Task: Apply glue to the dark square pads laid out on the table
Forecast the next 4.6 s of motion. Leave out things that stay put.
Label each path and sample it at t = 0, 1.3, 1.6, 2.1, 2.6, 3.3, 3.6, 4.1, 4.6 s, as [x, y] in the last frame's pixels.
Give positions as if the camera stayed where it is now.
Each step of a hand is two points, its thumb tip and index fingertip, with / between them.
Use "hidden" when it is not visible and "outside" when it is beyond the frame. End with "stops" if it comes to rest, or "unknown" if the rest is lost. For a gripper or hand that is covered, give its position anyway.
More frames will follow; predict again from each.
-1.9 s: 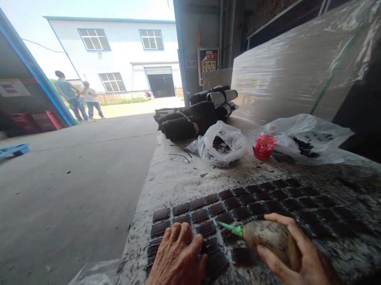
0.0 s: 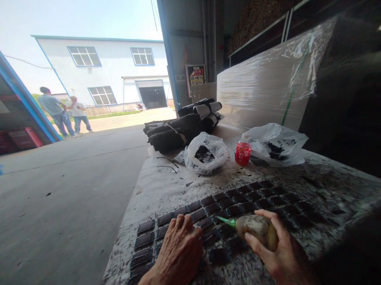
glue squeeze bottle with green nozzle: [255, 230] [253, 228] [254, 228] [253, 227] [254, 227] [257, 225] [263, 225] [268, 224] [270, 225]
left hand: [197, 239]/[200, 242] [195, 231]/[197, 237] [194, 231]/[196, 236] [197, 231]/[204, 232] [204, 226]/[217, 226] [204, 225]/[217, 227] [205, 227]/[216, 229] [203, 226]/[215, 229] [209, 225]/[224, 223]
right hand: [251, 230]/[255, 216] [251, 230]/[254, 214] [250, 230]/[255, 215] [251, 230]/[254, 214] [251, 228]/[255, 214] [255, 228]/[258, 213] [260, 226]/[264, 212] [264, 224]/[270, 212] [267, 225]/[271, 213]

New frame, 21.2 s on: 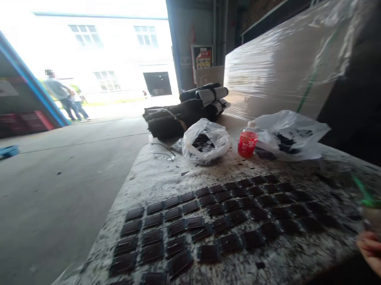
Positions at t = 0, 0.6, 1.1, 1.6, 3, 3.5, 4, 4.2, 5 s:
glue squeeze bottle with green nozzle: hidden hidden hidden [156, 231] hidden hidden hidden [179, 225] [178, 222]

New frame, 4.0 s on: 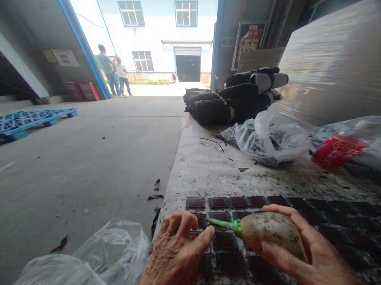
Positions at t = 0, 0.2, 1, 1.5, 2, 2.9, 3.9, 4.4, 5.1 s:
glue squeeze bottle with green nozzle: hidden [268, 234] [273, 232] [282, 234] [299, 235] [310, 237] [328, 238] [344, 240] [343, 240]
left hand: [190, 246]/[213, 233] [188, 244]/[214, 229] [189, 245]/[213, 229] [190, 245]/[213, 228] [191, 243]/[214, 229] [197, 240]/[217, 234] [220, 239]/[237, 231] [221, 238]/[237, 234] [222, 231]/[238, 235]

